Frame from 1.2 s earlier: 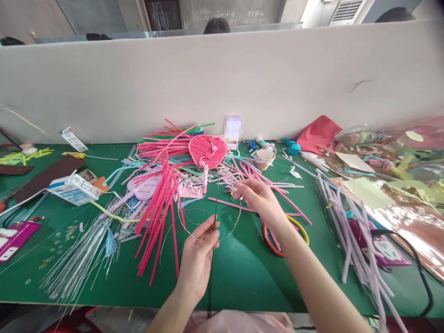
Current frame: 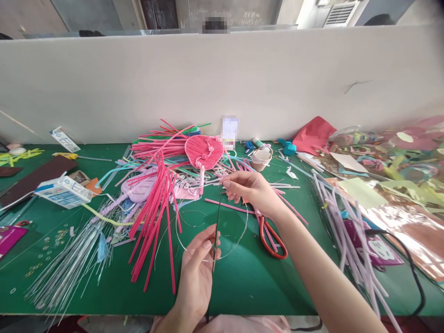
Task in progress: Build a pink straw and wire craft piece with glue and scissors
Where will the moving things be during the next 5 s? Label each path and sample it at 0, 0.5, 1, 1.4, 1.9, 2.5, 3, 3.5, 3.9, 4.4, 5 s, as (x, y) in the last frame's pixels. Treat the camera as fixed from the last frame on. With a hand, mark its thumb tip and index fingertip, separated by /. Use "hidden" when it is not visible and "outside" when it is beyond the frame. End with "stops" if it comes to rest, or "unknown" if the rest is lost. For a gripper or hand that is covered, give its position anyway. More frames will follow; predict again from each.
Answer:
thin silver wire loop: (212, 225) (207, 220) (210, 217) (210, 216) stops
dark green stem wire: (214, 254) (212, 228) (208, 223) (209, 223) (209, 226) stops
pink hot glue gun: hidden hidden hidden hidden (247, 191) (252, 171) (248, 170) stops
left hand: (212, 239)/(213, 228) (186, 190)/(205, 194) (214, 191)/(211, 191) (214, 189)/(211, 188) (215, 192)/(207, 190) (216, 193)/(206, 191) (217, 192)/(206, 190) (213, 184)/(206, 189) stops
right hand: (223, 183)/(220, 186) (214, 186)/(213, 188) (215, 185)/(216, 187) (218, 181)/(218, 186) (247, 197)/(256, 197) (247, 182)/(261, 176) (246, 181)/(256, 175) (247, 181)/(256, 174) (247, 178)/(255, 173) stops

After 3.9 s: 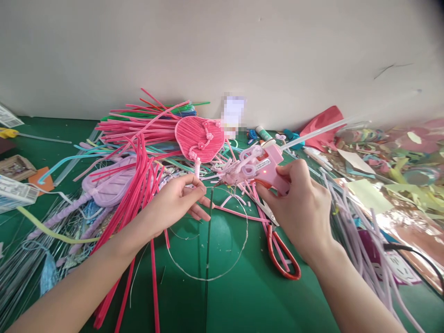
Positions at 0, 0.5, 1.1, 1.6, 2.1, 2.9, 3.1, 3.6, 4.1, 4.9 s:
thin silver wire loop: (207, 234) (205, 234) (207, 238) (211, 236) (212, 237) (214, 239) (215, 241) stops
right hand: (262, 182)/(276, 176) (262, 182)/(274, 175) (263, 181)/(279, 175) (261, 179)/(280, 175) (261, 179)/(281, 174) (263, 179)/(283, 175) (258, 180)/(281, 177) (254, 185)/(275, 183) (255, 187)/(274, 185) (256, 183)/(275, 179)

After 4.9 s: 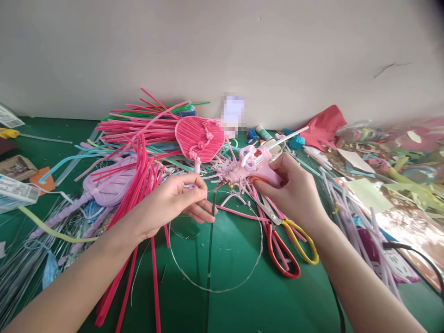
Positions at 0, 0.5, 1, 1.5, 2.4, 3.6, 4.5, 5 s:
thin silver wire loop: (216, 241) (214, 241) (212, 240) (213, 243) (213, 245) (208, 240) (195, 221) (189, 208)
dark green stem wire: (210, 259) (208, 260) (206, 264) (207, 266) (208, 267) (207, 267) (200, 266) (193, 251)
pink hot glue gun: (255, 166) (256, 166) (276, 188) stops
left hand: (213, 190)/(205, 199) (211, 191)/(203, 199) (209, 192)/(201, 199) (210, 192)/(202, 197) (210, 192)/(201, 199) (209, 193)/(201, 201) (192, 182)/(189, 185) (180, 175)/(178, 176)
right hand: (256, 182)/(275, 178) (258, 182)/(276, 179) (273, 184)/(285, 191) (234, 202)/(234, 208) (236, 202)/(240, 215) (234, 203)/(236, 207) (232, 256)/(227, 255) (198, 256)/(197, 252)

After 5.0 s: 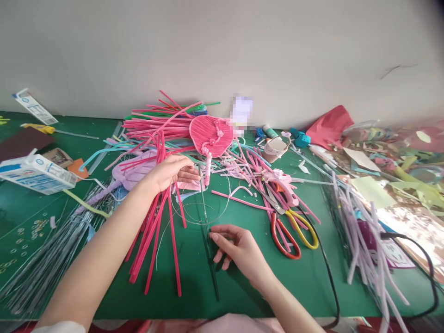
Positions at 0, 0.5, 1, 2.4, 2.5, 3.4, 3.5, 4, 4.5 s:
thin silver wire loop: (203, 194) (204, 195) (204, 197) (205, 203) (205, 204) (207, 206) (207, 207) (215, 208) (209, 209)
left hand: (195, 165)/(194, 167) (199, 165)/(196, 168) (200, 166)/(196, 169) (207, 167)/(200, 169) (208, 169)/(201, 170) (216, 176)/(207, 177) stops
right hand: (212, 231)/(210, 231) (208, 225)/(206, 232) (209, 223)/(205, 232) (216, 171)/(216, 176) (217, 170)/(217, 177) (215, 167)/(212, 169) (215, 169)/(212, 171) (219, 171)/(217, 175) (218, 172)/(216, 176)

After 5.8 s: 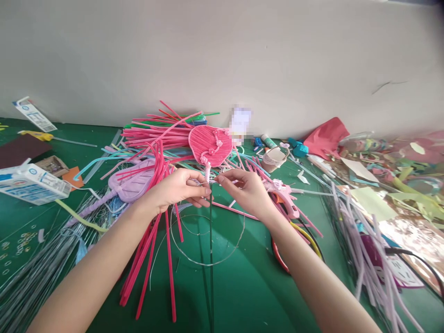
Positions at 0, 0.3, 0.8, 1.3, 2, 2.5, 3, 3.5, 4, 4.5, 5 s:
thin silver wire loop: (208, 224) (209, 224) (209, 224) (210, 228) (210, 232) (210, 237) (213, 228) stops
left hand: (218, 193)/(209, 191) (220, 193)/(209, 191) (220, 193)/(209, 191) (222, 195)/(210, 192) (221, 196)/(211, 193) (223, 199)/(213, 194) (225, 193)/(215, 193) (215, 178)/(209, 190) (219, 186)/(210, 190) (217, 179)/(209, 189) (218, 187)/(210, 189)
right hand: (219, 179)/(216, 183) (219, 183)/(215, 184) (220, 185)/(215, 183) (220, 187)/(215, 188) (220, 187)/(218, 189) (222, 190)/(219, 192) (217, 191)/(218, 195) (211, 201)/(217, 204) (204, 206)/(214, 207) (209, 204)/(219, 205) (208, 205)/(218, 206)

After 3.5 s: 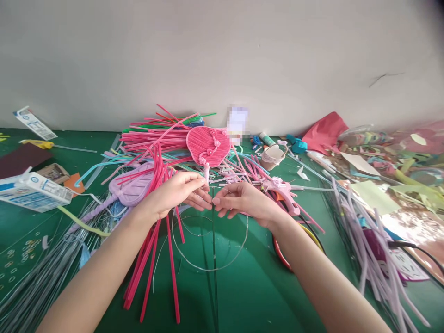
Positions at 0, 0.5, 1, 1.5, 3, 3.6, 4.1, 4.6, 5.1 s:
left hand: (212, 179)/(207, 191) (217, 187)/(209, 190) (215, 180)/(208, 189) (216, 187)/(208, 190) (217, 191)/(211, 192) (219, 193)/(211, 195) (213, 191)/(211, 193) (214, 193)/(209, 197) (222, 191)/(212, 195)
right hand: (210, 202)/(216, 205) (203, 207)/(213, 208) (208, 204)/(218, 206) (207, 206)/(217, 206) (202, 210)/(212, 209) stops

